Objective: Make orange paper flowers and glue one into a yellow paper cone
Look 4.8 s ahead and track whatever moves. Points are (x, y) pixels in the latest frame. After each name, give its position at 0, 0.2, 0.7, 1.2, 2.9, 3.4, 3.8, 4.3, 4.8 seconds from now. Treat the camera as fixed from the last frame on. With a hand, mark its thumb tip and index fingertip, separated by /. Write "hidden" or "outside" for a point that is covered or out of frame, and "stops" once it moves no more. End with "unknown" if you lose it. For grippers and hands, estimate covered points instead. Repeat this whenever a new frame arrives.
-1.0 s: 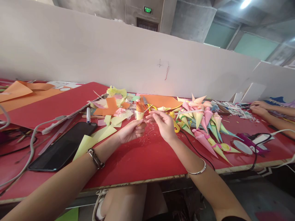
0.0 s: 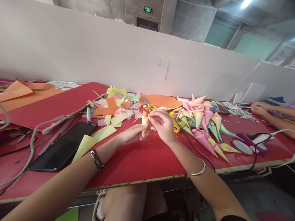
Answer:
yellow paper cone with orange flower: (145, 120) (145, 120) (146, 119) (146, 118) hidden (139, 113) (139, 113) (141, 114) (145, 118)
right hand: (151, 117)/(149, 117) (149, 119)/(146, 119) (148, 119)/(149, 114) (149, 118)/(149, 109) (148, 121)/(146, 122) (151, 117)/(149, 116) (153, 115)/(152, 118) (152, 114)/(149, 112) (148, 119)/(145, 117)

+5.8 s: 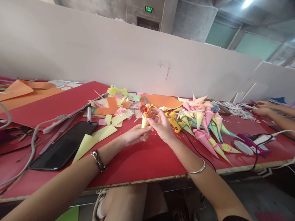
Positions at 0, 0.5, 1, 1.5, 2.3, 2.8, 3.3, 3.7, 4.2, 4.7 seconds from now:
yellow paper cone with orange flower: (146, 119) (147, 120) (139, 113) (139, 113) (137, 112) (142, 115) (145, 117) stops
left hand: (153, 127)/(148, 131) (155, 129)/(146, 133) (147, 117)/(141, 124) (148, 119)/(142, 124) (146, 117)/(140, 122) (150, 121)/(143, 126) (152, 124)/(144, 128) (153, 126)/(144, 131) (155, 128)/(147, 132) (154, 128)/(149, 131)
right hand: (148, 119)/(150, 111) (148, 119)/(151, 110) (147, 121)/(145, 119) (148, 120)/(147, 122) (151, 117)/(147, 115) (150, 118)/(148, 120) (152, 117)/(147, 115) (149, 119)/(146, 118) (149, 119)/(148, 118) (150, 118)/(151, 119)

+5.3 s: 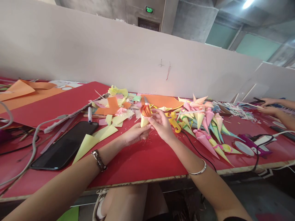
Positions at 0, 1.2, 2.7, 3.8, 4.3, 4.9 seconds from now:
yellow paper cone with orange flower: (145, 118) (139, 113) (143, 115) (146, 118) (145, 117) (141, 114)
left hand: (153, 125)/(146, 129) (148, 118)/(146, 122) (151, 122)/(145, 127) (153, 127)/(149, 131) (152, 123)/(146, 129) (148, 119)/(143, 125)
right hand: (149, 118)/(151, 112) (156, 114)/(153, 119) (153, 115)/(152, 113) (150, 118)/(152, 111) (149, 119)/(152, 110) (150, 120)/(148, 120)

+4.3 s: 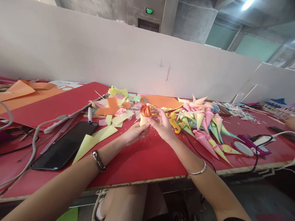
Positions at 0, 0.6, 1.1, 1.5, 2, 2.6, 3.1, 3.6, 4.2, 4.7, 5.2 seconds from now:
yellow paper cone with orange flower: (145, 117) (140, 115) (142, 114) (144, 115) (145, 117) (144, 118) (147, 117) (146, 118) (141, 130) (141, 130) (143, 136)
left hand: (152, 123)/(145, 129) (148, 119)/(142, 125) (147, 119)/(147, 123) (148, 120)/(146, 125) (146, 118)/(149, 129) (146, 122)/(146, 132) (152, 125)/(149, 131) (149, 126)/(149, 132) (144, 133)/(145, 132) (144, 131)/(144, 132) (128, 117)/(127, 108)
right hand: (149, 119)/(151, 110) (150, 120)/(148, 121) (153, 116)/(150, 116) (152, 117)/(150, 116) (152, 117)/(148, 117) (149, 119)/(149, 109) (148, 120)/(151, 108) (142, 126)/(142, 116) (135, 136)/(136, 117) (137, 132)/(138, 131) (141, 144)/(148, 137)

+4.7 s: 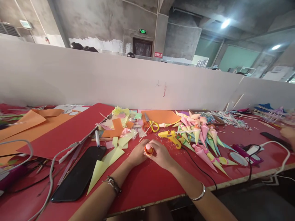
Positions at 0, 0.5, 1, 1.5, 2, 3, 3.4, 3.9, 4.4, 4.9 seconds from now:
small clear bag of pink beads: (126, 131) (130, 133) (133, 134) (139, 154) (143, 173) (146, 170) (144, 175) (144, 178) (143, 180) (144, 176)
left hand: (150, 150)/(151, 150) (134, 136)/(133, 127) (138, 137)/(133, 130) (142, 161)/(140, 146) (143, 174)/(147, 160) (139, 164)/(141, 168) (138, 166)/(140, 170) (140, 167)/(138, 175) (140, 167)/(137, 176) (138, 164)/(136, 171)
right hand: (145, 153)/(146, 151) (148, 163)/(154, 155) (149, 159)/(153, 151) (144, 166)/(142, 157) (139, 185)/(135, 167) (150, 169)/(144, 167) (144, 182)/(136, 177) (146, 190)/(133, 184) (146, 194)/(131, 190) (149, 176)/(145, 184)

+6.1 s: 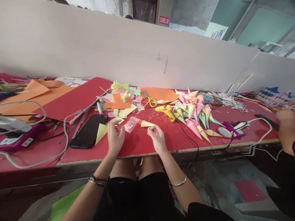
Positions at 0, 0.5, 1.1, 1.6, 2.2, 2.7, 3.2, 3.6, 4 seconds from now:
left hand: (123, 127)/(122, 122) (144, 133)/(142, 136) (142, 136)/(140, 140) (129, 125)/(127, 134) (131, 127)/(132, 134) (130, 127)/(131, 135) (134, 130)/(133, 135) (131, 128)/(133, 134) (131, 128)/(133, 134)
right hand: (148, 129)/(151, 131) (143, 136)/(140, 135) (142, 136)/(139, 136) (151, 128)/(148, 128) (155, 126)/(152, 131) (154, 127)/(150, 128) (151, 129)/(152, 128) (151, 129)/(151, 128) (150, 130)/(150, 130)

